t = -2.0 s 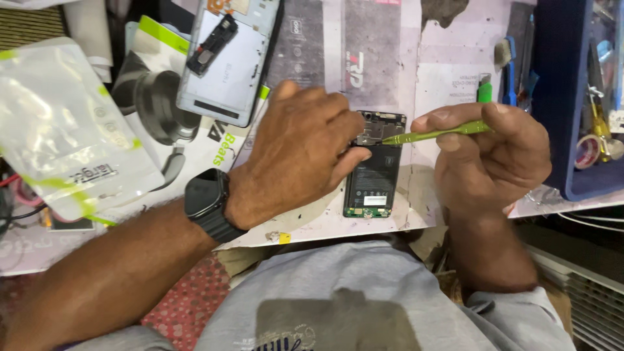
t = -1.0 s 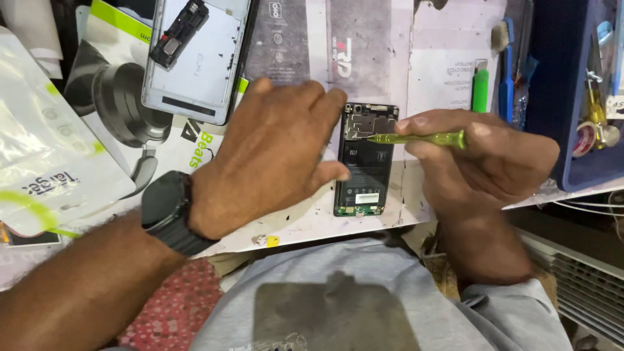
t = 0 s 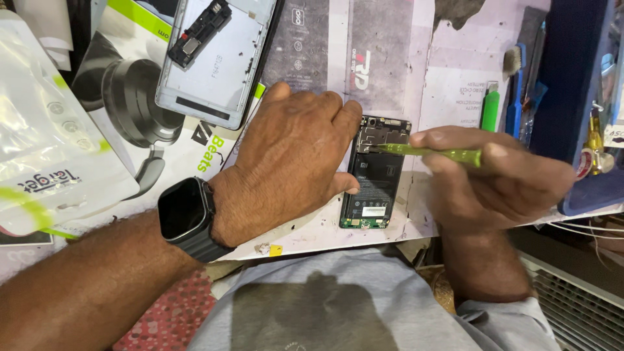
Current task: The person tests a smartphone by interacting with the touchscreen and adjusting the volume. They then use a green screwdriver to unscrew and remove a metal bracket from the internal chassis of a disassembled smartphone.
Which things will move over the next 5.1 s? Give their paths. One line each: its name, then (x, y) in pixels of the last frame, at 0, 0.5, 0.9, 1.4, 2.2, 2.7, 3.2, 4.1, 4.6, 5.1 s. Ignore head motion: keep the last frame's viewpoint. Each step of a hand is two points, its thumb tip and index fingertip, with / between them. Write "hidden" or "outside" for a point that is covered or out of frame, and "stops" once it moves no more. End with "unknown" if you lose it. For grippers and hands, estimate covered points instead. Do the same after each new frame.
green precision screwdriver: (421, 152) (431, 176) (410, 196) (399, 197) (440, 195) (448, 164) (457, 170) (432, 132) (448, 143) (428, 161)
left hand: (353, 192)/(345, 123) (354, 187)/(356, 116) (355, 190)/(355, 120) (356, 191)/(361, 111) (360, 185)/(350, 117) (362, 183)/(353, 113) (359, 187)/(347, 129) (353, 193)/(334, 138) (354, 190)/(335, 138) (357, 190)/(336, 135)
right hand: (441, 159)/(504, 143) (485, 214)/(493, 190) (408, 228)/(439, 219) (395, 227)/(419, 229) (439, 228)/(473, 207) (451, 192)/(490, 170) (482, 194)/(518, 163) (457, 157)/(506, 119) (460, 168)/(511, 140) (479, 207)/(482, 176)

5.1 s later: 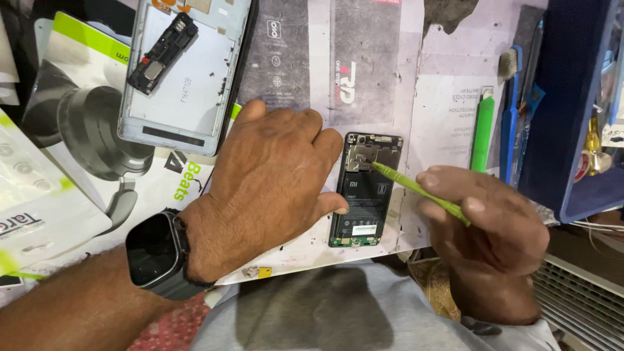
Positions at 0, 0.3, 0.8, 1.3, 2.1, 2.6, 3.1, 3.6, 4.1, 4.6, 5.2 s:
green precision screwdriver: (413, 186) (425, 181) (469, 172) (456, 189) (415, 182) (413, 180) (381, 187) (371, 191) (382, 195) (381, 180) (388, 184)
left hand: (343, 215)/(319, 159) (344, 215)/(319, 160) (346, 207)/(317, 161) (348, 206)/(320, 156) (340, 213)/(304, 169) (340, 213)/(304, 169) stops
right hand: (467, 233)/(468, 206) (468, 216)/(486, 189) (487, 188)/(539, 173) (473, 209)/(515, 185) (440, 196)/(478, 168) (433, 193)/(470, 168) (397, 207)/(416, 175) (364, 219)/(382, 203) (380, 205)/(412, 193) (417, 211)/(420, 187) (418, 192)/(420, 192)

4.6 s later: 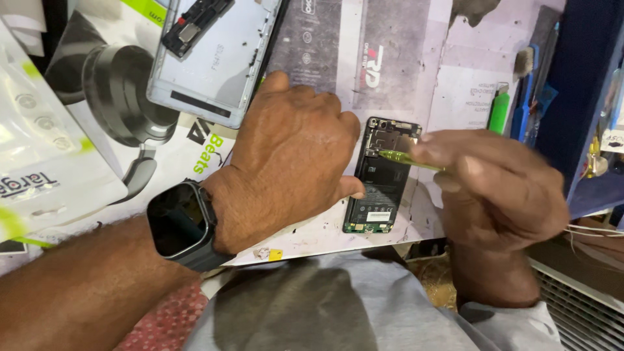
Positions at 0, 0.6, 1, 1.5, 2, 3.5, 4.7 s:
green precision screwdriver: (414, 161) (420, 166) (421, 166) (415, 163) (421, 170) (423, 166) (446, 147)
left hand: (355, 196)/(323, 147) (355, 195)/(324, 146) (356, 196)/(324, 146) (357, 196)/(323, 143) (356, 198)/(323, 143) (358, 196)/(327, 143) (359, 176)/(352, 140)
right hand: (447, 194)/(458, 167) (448, 176)/(458, 172) (439, 176)/(454, 168) (440, 178)/(446, 179) (437, 181)/(450, 179) (431, 164)/(450, 160) (465, 153)/(511, 124)

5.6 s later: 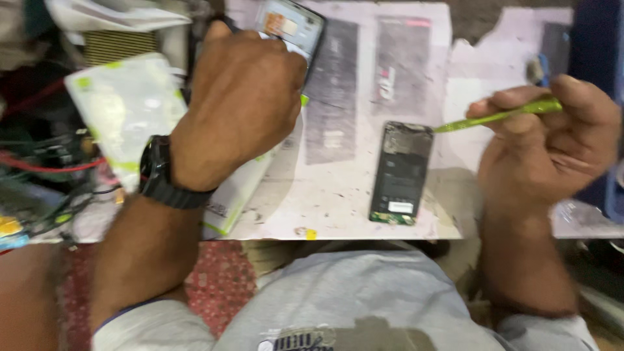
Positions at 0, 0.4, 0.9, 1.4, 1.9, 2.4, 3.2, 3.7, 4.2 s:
green precision screwdriver: (489, 119) (461, 170) (453, 174) (439, 178) (423, 184) (433, 181) (419, 185) (419, 184) (468, 182)
left hand: (296, 92)/(290, 91) (389, 170)/(392, 100) (388, 178)/(388, 107) (389, 176)/(391, 107) (389, 175)/(394, 108) (389, 177)/(393, 108) (386, 176)/(391, 106) (388, 177)/(381, 112) (391, 176)/(373, 118)
right hand: (520, 118)/(554, 95) (480, 184)/(509, 156) (452, 186)/(462, 173) (441, 192)/(450, 178) (422, 195)/(421, 181) (429, 189)/(430, 171) (418, 194)/(414, 180) (421, 194)/(415, 181) (448, 192)/(453, 171)

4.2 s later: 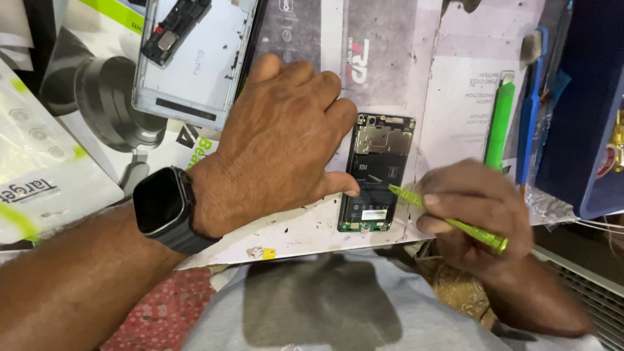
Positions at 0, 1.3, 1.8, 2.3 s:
green precision screwdriver: (437, 212) (392, 182) (397, 175) (401, 170)
right hand: (414, 218)/(422, 198) (410, 209)/(439, 188) (430, 188)/(436, 180) (431, 171)/(437, 170)

